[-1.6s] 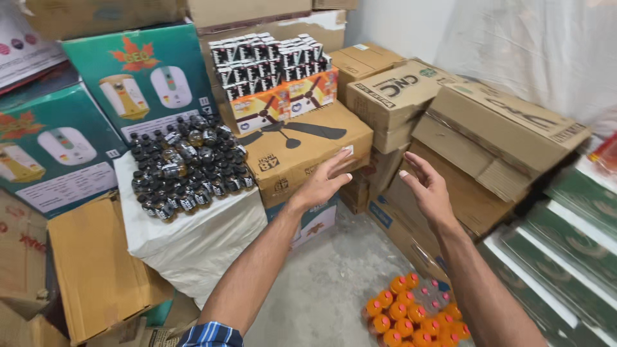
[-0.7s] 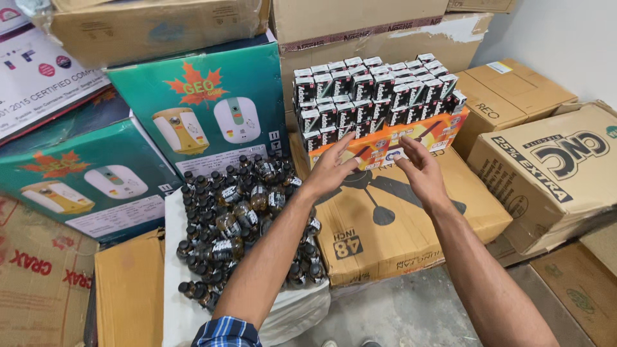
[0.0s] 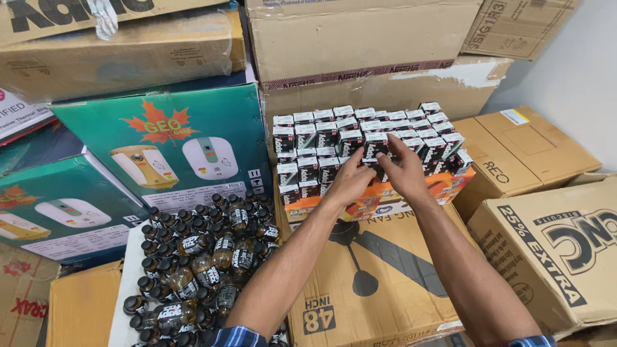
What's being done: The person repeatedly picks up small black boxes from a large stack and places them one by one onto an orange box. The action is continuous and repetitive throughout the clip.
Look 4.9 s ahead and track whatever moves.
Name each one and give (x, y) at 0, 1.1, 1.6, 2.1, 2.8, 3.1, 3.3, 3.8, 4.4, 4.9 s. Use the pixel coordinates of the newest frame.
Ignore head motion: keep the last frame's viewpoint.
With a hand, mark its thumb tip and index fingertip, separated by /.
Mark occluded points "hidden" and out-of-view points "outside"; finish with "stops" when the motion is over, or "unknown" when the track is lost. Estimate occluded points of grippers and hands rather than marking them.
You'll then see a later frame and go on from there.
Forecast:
small black Appy carton: (375, 147) outside hidden hidden hidden hidden hidden hidden hidden hidden
left hand: (374, 176)/(362, 149) outside unknown
right hand: (378, 156)/(388, 134) outside unknown

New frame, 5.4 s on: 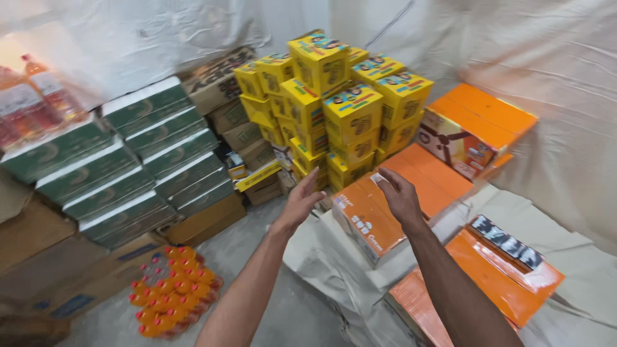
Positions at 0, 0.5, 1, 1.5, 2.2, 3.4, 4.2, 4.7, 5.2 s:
small black Appy carton: hidden hidden hidden hidden outside outside outside (90, 275) (336, 282)
left hand: (325, 194)/(318, 168) (42, 302)/(23, 262) outside outside outside outside outside (109, 272)/(114, 255) (334, 275)/(344, 259)
right hand: (376, 181)/(380, 168) (105, 260)/(112, 221) outside outside outside outside outside (99, 285)/(115, 262) (340, 296)/(364, 282)

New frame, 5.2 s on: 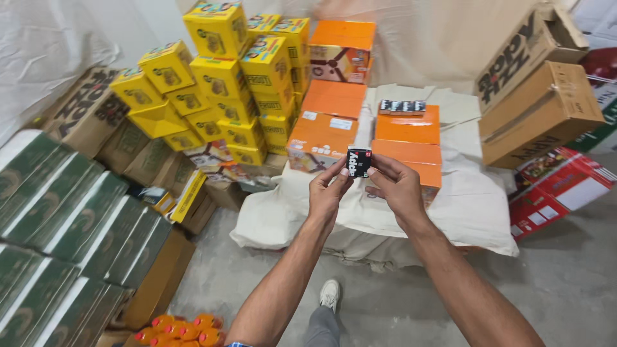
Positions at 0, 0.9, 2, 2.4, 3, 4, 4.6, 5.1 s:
small black Appy carton: (359, 163) (427, 114) (428, 107) stops
left hand: (348, 170)/(345, 157) (420, 130)/(415, 124) (426, 115)/(410, 122) (422, 116)/(408, 124) (376, 87)/(371, 70) outside outside unknown
right hand: (367, 171)/(372, 154) (428, 122)/(434, 116) (428, 119)/(431, 114) (434, 115)/(436, 112) (399, 85)/(397, 69) (163, 280)/(132, 258) outside unknown

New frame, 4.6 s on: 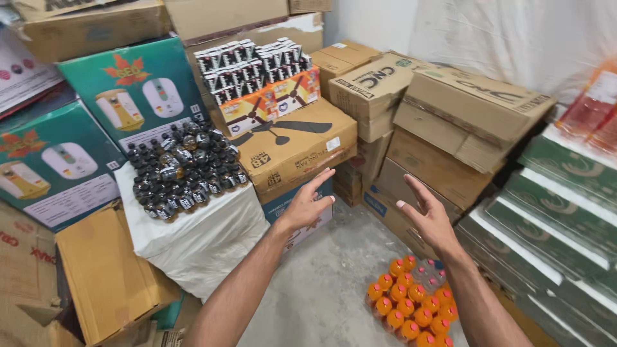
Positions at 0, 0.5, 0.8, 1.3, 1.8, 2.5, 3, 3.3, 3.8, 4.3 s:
small black Appy carton: hidden hidden hidden (210, 76) (209, 77) (247, 75) (361, 125) (465, 224) outside hidden
left hand: (334, 200)/(336, 170) (267, 150)/(263, 127) (236, 125)/(232, 106) (209, 86)/(201, 73) (210, 70)/(196, 64) (246, 82)/(242, 74) (358, 131)/(363, 119) (456, 226)/(470, 210) outside unknown
right hand: (398, 205)/(406, 175) (311, 143)/(313, 125) (270, 116)/(272, 101) (229, 74)/(227, 66) (213, 74)/(213, 68) (249, 77)/(255, 70) (360, 129)/(373, 123) (461, 229)/(485, 227) outside unknown

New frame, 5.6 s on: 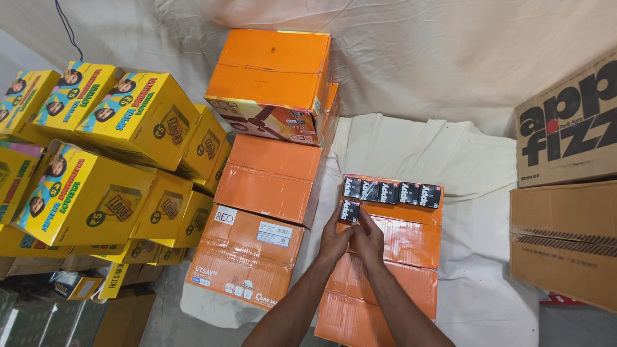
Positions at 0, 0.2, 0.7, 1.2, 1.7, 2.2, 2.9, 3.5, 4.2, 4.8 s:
small black Appy carton: (350, 211) (350, 209) (354, 198) stops
left hand: (357, 230)/(343, 204) (360, 224)/(343, 203) (340, 229)/(328, 198) (163, 331)/(156, 276) outside outside unknown
right hand: (353, 225)/(358, 206) (354, 220)/(358, 203) (352, 221)/(361, 201) (219, 288)/(229, 239) outside outside unknown

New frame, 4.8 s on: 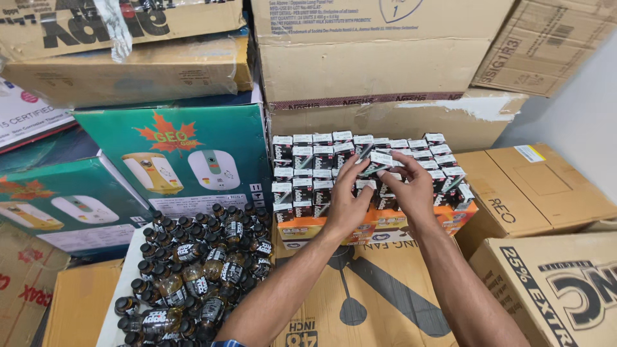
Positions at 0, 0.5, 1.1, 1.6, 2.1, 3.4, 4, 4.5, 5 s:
small black Appy carton: (377, 165) (418, 264) outside hidden hidden hidden hidden hidden hidden
left hand: (368, 186)/(368, 158) (411, 260)/(412, 238) outside unknown
right hand: (379, 175)/(391, 156) (426, 266)/(445, 250) outside unknown

